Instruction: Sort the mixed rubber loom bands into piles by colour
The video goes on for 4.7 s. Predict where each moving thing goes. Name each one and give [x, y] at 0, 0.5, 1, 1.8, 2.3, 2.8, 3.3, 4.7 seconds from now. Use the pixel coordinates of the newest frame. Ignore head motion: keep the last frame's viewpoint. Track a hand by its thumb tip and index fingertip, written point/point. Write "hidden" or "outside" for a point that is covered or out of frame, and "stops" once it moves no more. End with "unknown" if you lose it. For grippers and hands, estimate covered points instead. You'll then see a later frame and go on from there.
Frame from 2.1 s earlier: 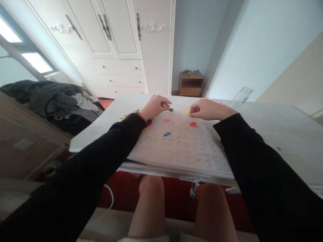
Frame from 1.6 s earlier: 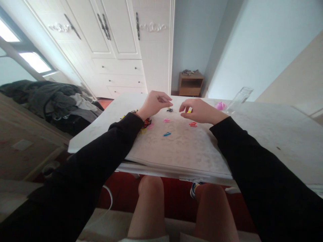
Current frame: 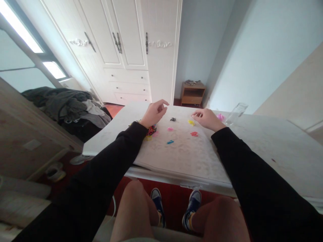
left hand: [165, 109]/[168, 107] [163, 109]/[166, 107] [141, 127]/[144, 127] [147, 131]/[148, 134] [147, 129]/[149, 133] [145, 129]/[145, 131] [144, 131]/[146, 130] [164, 134]/[159, 133]
right hand: [192, 116]/[191, 117] [194, 115]/[193, 117] [188, 117]/[185, 119] [177, 125]/[174, 126] [176, 126]/[173, 128] [175, 127]/[172, 129] [175, 127]/[172, 130] [165, 137]/[166, 135]

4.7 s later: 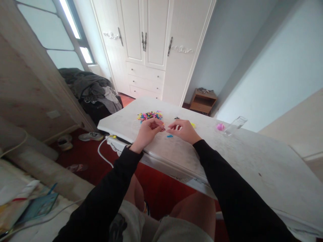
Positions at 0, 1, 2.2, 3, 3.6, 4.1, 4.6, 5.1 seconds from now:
black loom band: hidden hidden hidden hidden hidden hidden [165, 129] [170, 117]
left hand: [167, 127]/[162, 125] [168, 131]/[163, 129] [168, 130]/[165, 126] [167, 131]/[164, 125] [167, 131]/[164, 125] [167, 132]/[164, 125] [168, 132]/[165, 126] [171, 120]/[168, 117]
right hand: [167, 130]/[168, 129] [167, 128]/[168, 130] [167, 130]/[165, 131] [197, 121]/[197, 123] [166, 133]/[165, 134] [168, 130]/[166, 129] [166, 132]/[165, 131] [189, 117]/[188, 115]

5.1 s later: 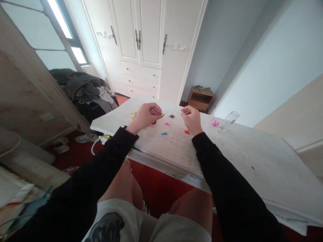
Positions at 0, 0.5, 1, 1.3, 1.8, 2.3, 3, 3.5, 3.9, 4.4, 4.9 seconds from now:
black loom band: [163, 115] [171, 114] [171, 112] [171, 112] [173, 113] [170, 113] [170, 113] [170, 113] hidden hidden hidden
left hand: [164, 118]/[161, 115] [171, 115]/[171, 114] [150, 109]/[152, 108] [161, 114]/[162, 113] [171, 116]/[178, 113] [156, 109]/[160, 106] [154, 112]/[158, 112] [154, 106]/[159, 105] [172, 111]/[169, 107] [175, 118]/[176, 111] [175, 119]/[176, 111]
right hand: [183, 114]/[181, 113] [179, 117]/[177, 117] [180, 117]/[178, 119] [181, 117]/[179, 118] [180, 117]/[178, 118] [181, 117]/[180, 118] [180, 118]/[178, 119] [179, 118]/[178, 119] [179, 118]/[177, 119] [174, 117]/[173, 116] [179, 114]/[178, 117]

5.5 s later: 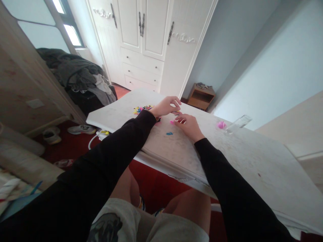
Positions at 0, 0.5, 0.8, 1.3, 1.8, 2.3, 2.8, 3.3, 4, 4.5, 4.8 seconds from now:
yellow loom band: hidden hidden hidden hidden hidden [183, 110] [190, 113] [194, 121] hidden hidden hidden
blue loom band: hidden hidden hidden hidden hidden hidden hidden hidden [183, 115] [171, 129] [169, 132]
left hand: [181, 111]/[180, 106] [184, 116]/[185, 111] [184, 117]/[185, 111] [183, 109]/[178, 106] [184, 110]/[179, 107] [186, 114]/[182, 108] [185, 117]/[182, 109] [182, 114]/[181, 109] [182, 116]/[182, 109] [179, 109]/[180, 106] [179, 109]/[180, 107]
right hand: [174, 122]/[175, 121] [180, 116]/[181, 117] [182, 114]/[183, 118] [178, 124]/[179, 125] [177, 121]/[176, 123] [182, 113]/[184, 112] [191, 111]/[189, 113] [196, 120]/[196, 121] [182, 117]/[183, 120] [173, 130]/[173, 132] [170, 134]/[170, 134]

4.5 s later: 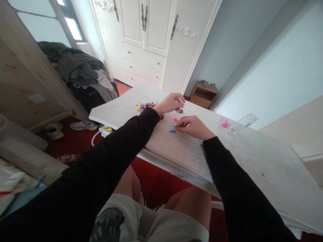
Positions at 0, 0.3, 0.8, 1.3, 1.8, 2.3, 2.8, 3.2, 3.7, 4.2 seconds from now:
black loom band: hidden hidden hidden hidden hidden hidden hidden [174, 105] [182, 111] hidden
left hand: [183, 106]/[184, 103] [183, 106]/[184, 104] [181, 105]/[183, 104] [168, 102]/[172, 101] [162, 105]/[167, 105] [162, 105]/[165, 105] [162, 102]/[169, 101] [175, 103]/[176, 101] [186, 109]/[183, 105] [187, 111]/[185, 108]
right hand: [176, 128]/[176, 130] [174, 131]/[173, 132] [205, 112]/[202, 114] [202, 110]/[202, 114] [200, 112]/[199, 115] [199, 113]/[199, 117] [198, 113]/[199, 117] [198, 113]/[198, 117] [186, 113]/[186, 114] [186, 113]/[185, 114]

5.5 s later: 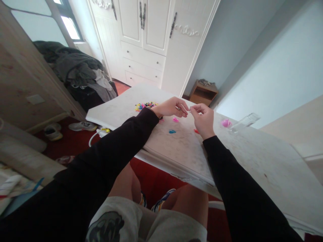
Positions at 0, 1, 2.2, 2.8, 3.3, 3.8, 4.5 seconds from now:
pink loom band: [189, 110] [188, 109] [175, 121] [176, 120] hidden hidden hidden
left hand: [186, 119]/[188, 113] [188, 114]/[186, 109] [174, 104]/[178, 104] [174, 103]/[177, 103] [166, 112]/[168, 115] [162, 117]/[168, 118] [166, 108]/[171, 107]
right hand: [191, 108]/[190, 110] [189, 108]/[190, 108] [174, 122]/[174, 126] [176, 119]/[176, 124] [180, 118]/[178, 122] stops

